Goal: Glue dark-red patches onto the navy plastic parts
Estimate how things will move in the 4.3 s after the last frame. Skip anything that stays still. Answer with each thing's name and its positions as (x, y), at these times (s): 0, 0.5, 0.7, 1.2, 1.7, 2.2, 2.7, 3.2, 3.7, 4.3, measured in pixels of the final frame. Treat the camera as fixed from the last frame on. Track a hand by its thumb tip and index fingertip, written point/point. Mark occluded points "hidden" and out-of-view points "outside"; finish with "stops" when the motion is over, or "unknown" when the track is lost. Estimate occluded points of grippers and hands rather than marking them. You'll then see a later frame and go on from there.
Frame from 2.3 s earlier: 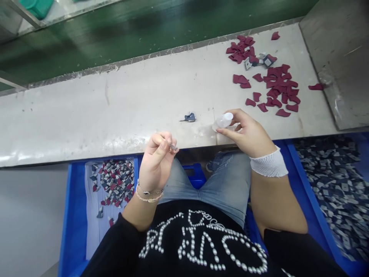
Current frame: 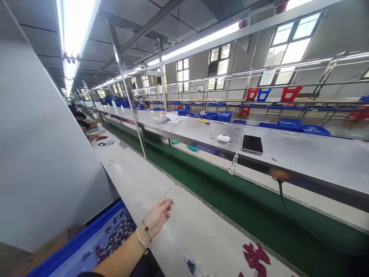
translucent plastic glue bottle: hidden (212, 250) (207, 236) (210, 222) (213, 216) (217, 215) (222, 212) (221, 201) (213, 175) (202, 127)
metal glue needle tip: (172, 203) (187, 194) (196, 193) (203, 190) (206, 183) (211, 182) (217, 180) (217, 180) (211, 158) hidden
left hand: (174, 199)/(170, 201) (186, 189)/(185, 196) (194, 187)/(193, 195) (203, 184)/(198, 195) (207, 176)/(201, 185) (212, 178)/(208, 182) (217, 178)/(217, 180) (218, 172)/(225, 164) (214, 170)/(214, 156) (208, 128)/(203, 120)

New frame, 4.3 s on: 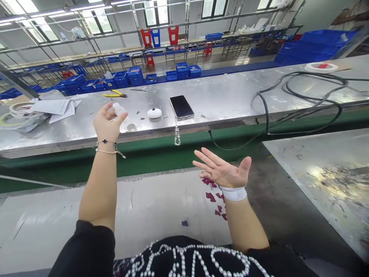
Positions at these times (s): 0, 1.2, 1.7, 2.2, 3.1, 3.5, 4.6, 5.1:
navy plastic part: (184, 223) (184, 223) (184, 223) (184, 223) (184, 223) (189, 221) (211, 267) (202, 258)
right hand: (248, 154)/(197, 149) (258, 187)/(221, 181) unknown

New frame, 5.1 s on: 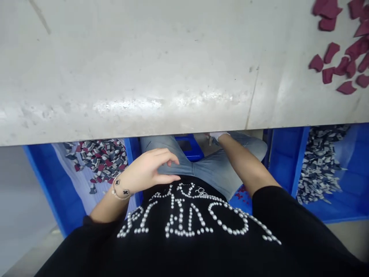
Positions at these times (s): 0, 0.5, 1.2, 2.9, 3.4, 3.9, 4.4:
navy plastic part: (222, 144) (199, 139) (222, 175) hidden (140, 93) stops
left hand: (183, 179)/(178, 168) (178, 167)/(175, 160) (288, 246)/(278, 218) unknown

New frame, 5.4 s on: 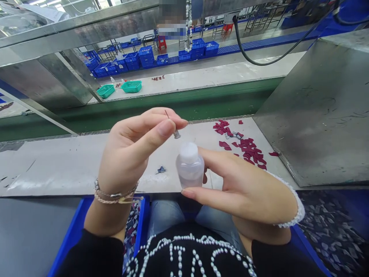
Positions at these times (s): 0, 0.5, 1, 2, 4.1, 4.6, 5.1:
translucent plastic glue bottle: (190, 167) (187, 164) (187, 163) (195, 164) (205, 183) (209, 187) (209, 185)
metal glue needle tip: (175, 132) (176, 137) (170, 134) (178, 146) (191, 166) (195, 170) (197, 169)
left hand: (178, 126)/(184, 130) (177, 127)/(183, 133) (171, 125)/(174, 131) (175, 140)/(186, 144) unknown
right hand: (180, 188)/(187, 182) (180, 180)/(193, 178) (178, 180)/(190, 178) (177, 177)/(185, 166) (196, 214)/(200, 197) (199, 218)/(205, 200) (200, 216)/(207, 199)

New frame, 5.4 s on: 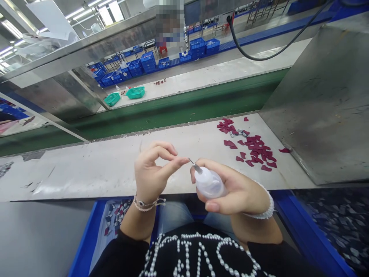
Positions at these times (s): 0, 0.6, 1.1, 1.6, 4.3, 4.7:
translucent plastic glue bottle: (209, 184) (198, 173) (198, 107) outside outside outside
metal glue needle tip: (197, 167) (166, 147) hidden hidden hidden hidden
white paper booklet: (53, 23) (53, 23) (53, 23) (53, 23) (71, 30) (72, 32)
left hand: (186, 154)/(182, 161) (175, 152)/(177, 148) (113, 42)/(115, 48) (110, 25)/(111, 33) (70, 24)/(76, 36) (21, 18)/(22, 25)
right hand: (200, 212)/(197, 188) (182, 188)/(194, 176) (186, 113)/(197, 117) outside/(170, 29) unknown

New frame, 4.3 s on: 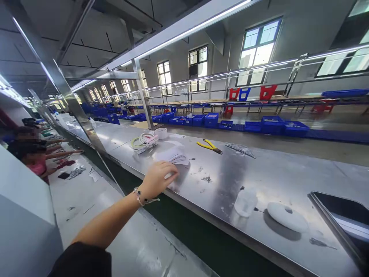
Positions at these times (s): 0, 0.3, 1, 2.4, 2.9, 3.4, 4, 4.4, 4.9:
translucent plastic glue bottle: (246, 202) (246, 202) (246, 202) (246, 202) (246, 202) (246, 202) (251, 210) outside hidden
left hand: (177, 173)/(176, 173) (148, 137)/(146, 138) (162, 164)/(162, 165) unknown

